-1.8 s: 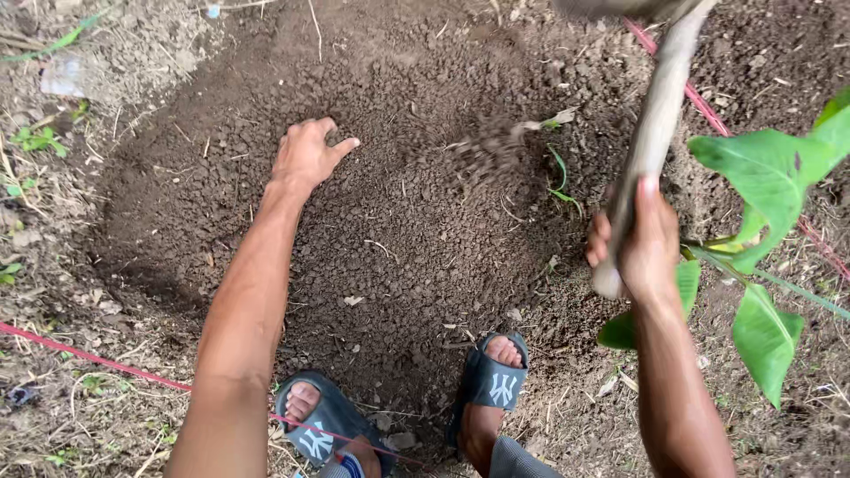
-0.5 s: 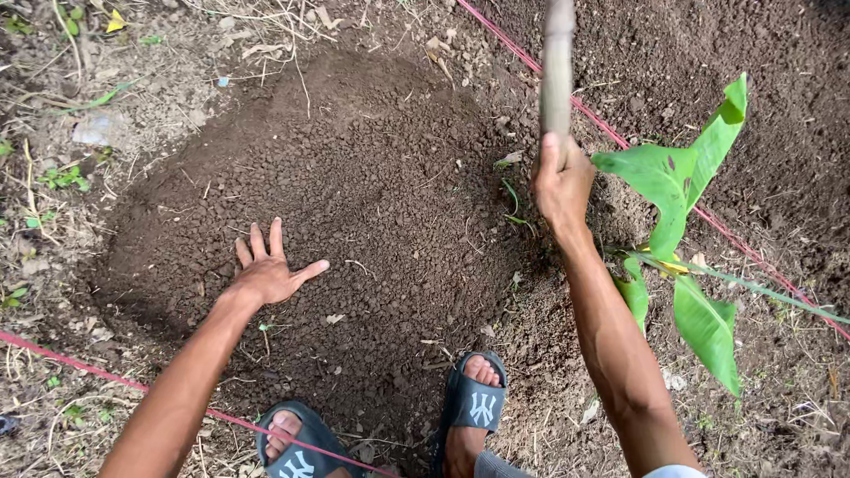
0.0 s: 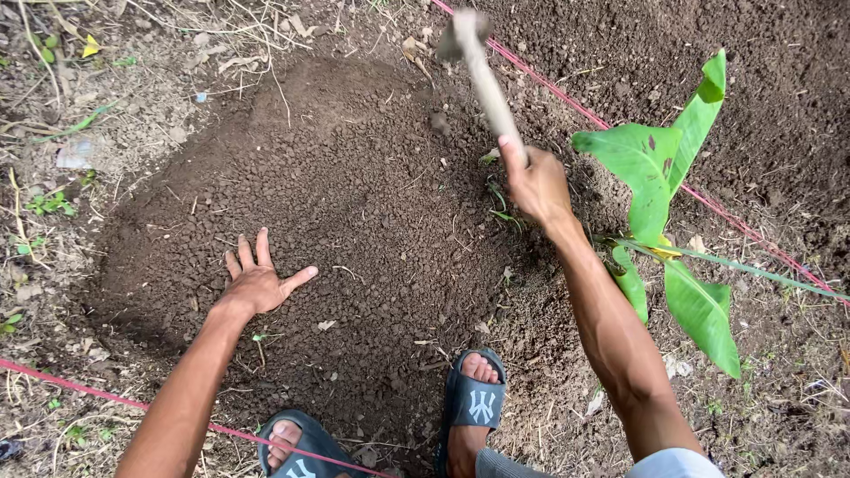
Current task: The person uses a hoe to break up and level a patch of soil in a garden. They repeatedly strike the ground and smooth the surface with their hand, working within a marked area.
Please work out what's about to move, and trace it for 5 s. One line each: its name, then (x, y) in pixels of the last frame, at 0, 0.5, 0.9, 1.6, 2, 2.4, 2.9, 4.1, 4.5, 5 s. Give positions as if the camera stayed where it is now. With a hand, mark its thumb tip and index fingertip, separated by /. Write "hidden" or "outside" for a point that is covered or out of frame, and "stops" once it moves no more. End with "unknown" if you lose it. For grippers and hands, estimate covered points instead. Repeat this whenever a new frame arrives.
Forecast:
short wooden-handled hoe: (487, 93) (474, 117) (508, 66) (464, 80) (545, 54) (482, 104) (459, 135) (445, 120) (481, 92) (550, 94)
right hand: (508, 143)/(510, 170) (491, 148)/(500, 179) (494, 119)/(483, 144) (469, 135)/(463, 164) (523, 114)/(494, 137) (500, 148)/(492, 186) (471, 160)/(461, 197) (458, 150)/(455, 188) (479, 139)/(452, 169) (557, 135)/(519, 168)

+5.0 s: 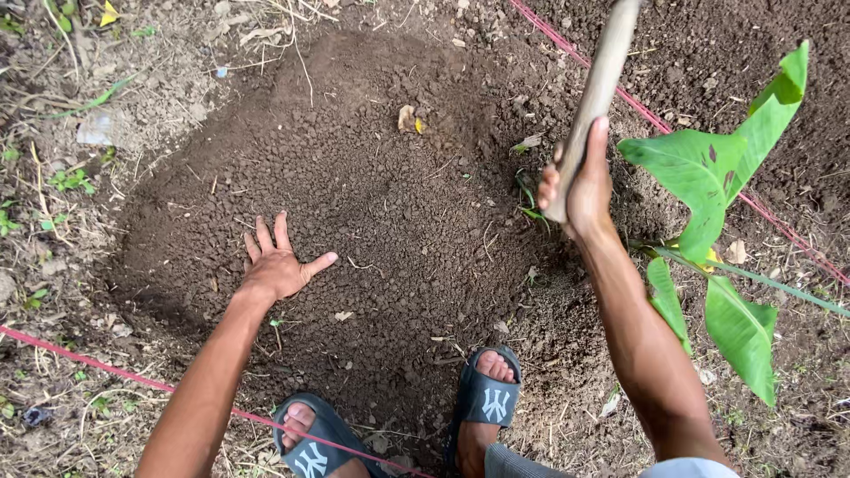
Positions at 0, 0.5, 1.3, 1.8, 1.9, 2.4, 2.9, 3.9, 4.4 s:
short wooden-handled hoe: (600, 82) (529, 110) (532, 111) (518, 97) (476, 133) (494, 72) (483, 66) (509, 61) (509, 33)
right hand: (603, 130)/(556, 163) (540, 157)/(517, 191) (531, 146)/(504, 174) (515, 128)/(479, 150) (485, 147)/(460, 176) (490, 118)/(465, 152) (479, 122)/(467, 155) (497, 130)/(484, 157) (493, 123)/(496, 130)

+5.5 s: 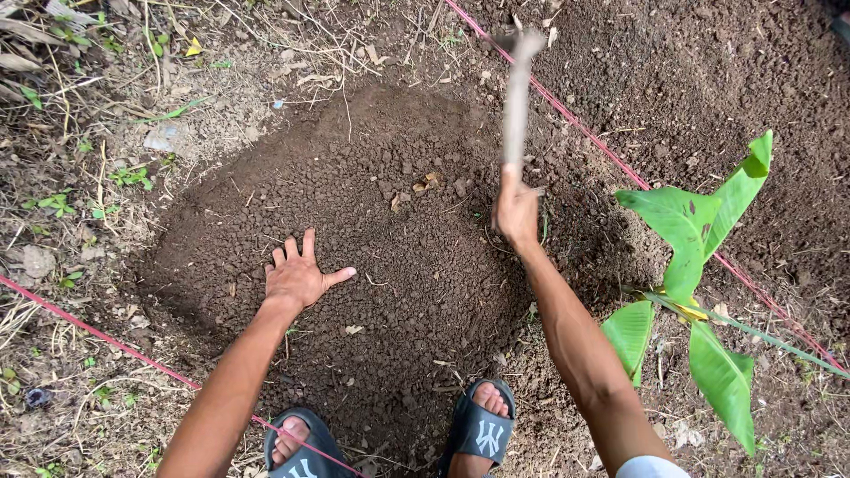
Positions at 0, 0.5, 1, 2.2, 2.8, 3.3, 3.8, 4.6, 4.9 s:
short wooden-handled hoe: (515, 119) (575, 88) (593, 93) (509, 106) (494, 118) (460, 134) (530, 92) (437, 135) (518, 93)
right hand: (507, 160)/(493, 195) (540, 148)/(508, 170) (571, 154)/(532, 174) (516, 164)/(502, 196) (499, 164)/(485, 196) (465, 165)/(461, 199) (501, 137)/(470, 155) (449, 156)/(442, 192) (512, 136)/(484, 159)

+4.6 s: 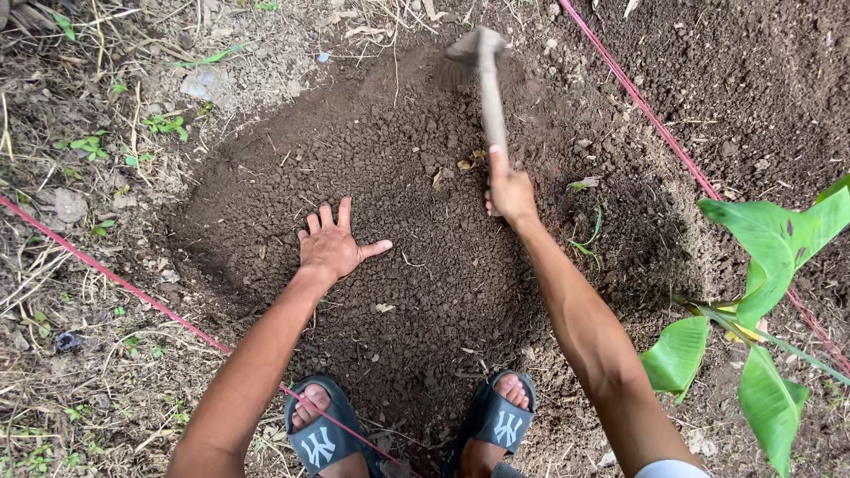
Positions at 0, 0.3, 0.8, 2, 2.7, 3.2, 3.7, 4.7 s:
short wooden-handled hoe: (491, 109) (599, 71) (497, 99) (486, 82) (619, 106) (486, 151) (481, 242) outside
left hand: (394, 248)/(344, 197) (394, 249)/(345, 199) (395, 249)/(346, 199) (396, 250)/(347, 199) (381, 246)/(338, 200) (379, 215)/(367, 200) (346, 201)/(337, 201) (497, 85)/(495, 64)
right hand: (503, 135)/(488, 173) (585, 122)/(544, 143) (509, 136)/(496, 177) (481, 118)/(472, 157) (585, 147)/(578, 152) (490, 167)/(477, 184) (508, 307)/(516, 280) outside

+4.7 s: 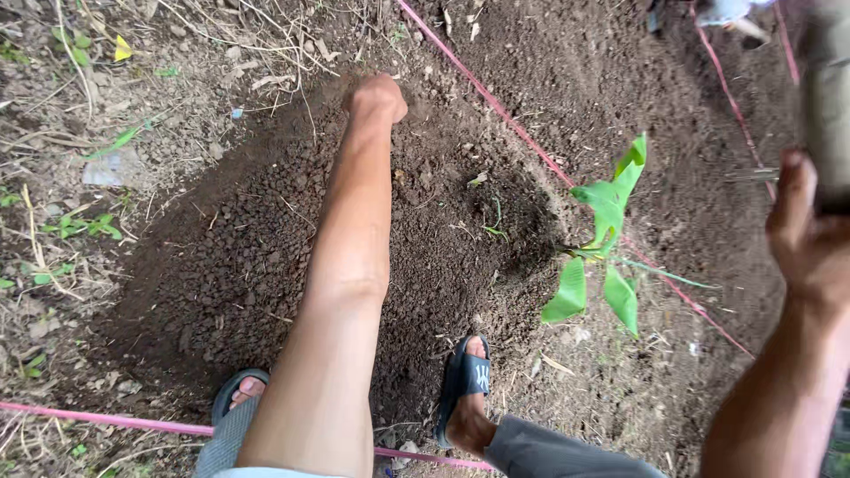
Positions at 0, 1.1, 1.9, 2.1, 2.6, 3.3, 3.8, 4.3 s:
short wooden-handled hoe: (826, 100) (506, 231) (427, 186) (399, 224) (404, 211) (409, 199) (415, 216) (355, 213)
left hand: (388, 109)/(378, 89) (426, 212)/(412, 194) (342, 184)/(330, 183) (319, 178)/(297, 204) (332, 170)/(308, 188) (289, 147)/(267, 183) (278, 176)/(265, 197) (256, 157)/(250, 168)
right hand: (789, 170)/(817, 150) (508, 256)/(497, 247) (412, 197)/(396, 208) (390, 243)/(381, 247) (397, 228)/(378, 239) (408, 238)/(389, 251) (418, 242)/(400, 251) (359, 236)/(341, 251)

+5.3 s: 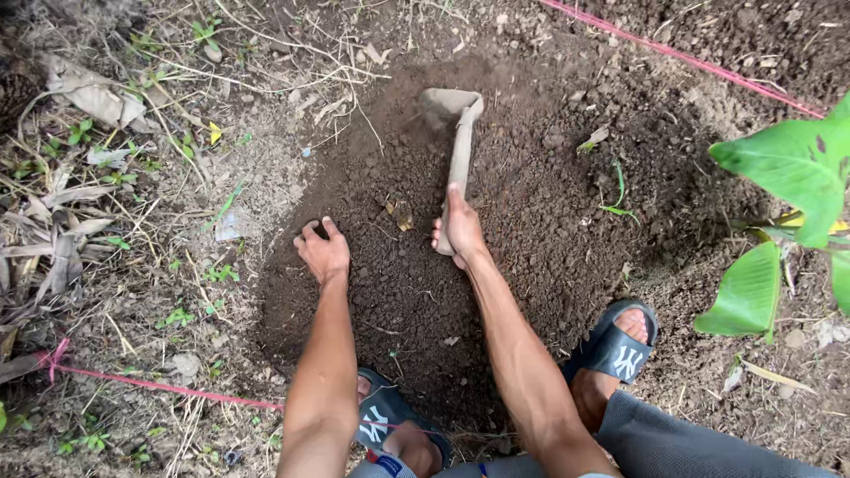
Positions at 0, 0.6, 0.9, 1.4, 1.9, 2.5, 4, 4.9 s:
short wooden-handled hoe: (460, 157) (475, 154) (519, 153) (541, 157) (563, 162) (515, 159) (433, 158) (513, 99)
left hand: (324, 214)/(313, 221) (321, 218)/(315, 226) (314, 220)/(308, 229) (309, 221)/(305, 229) (324, 212)/(318, 221) (345, 196)/(336, 201) (359, 200)/(353, 196) (368, 196)/(350, 187)
right hand: (463, 181)/(445, 208) (476, 171)/(455, 192) (491, 151)/(461, 179) (517, 164)/(484, 177) (539, 172)/(510, 187) (510, 182)/(489, 202) (444, 194)/(436, 226) (555, 127)/(551, 170)

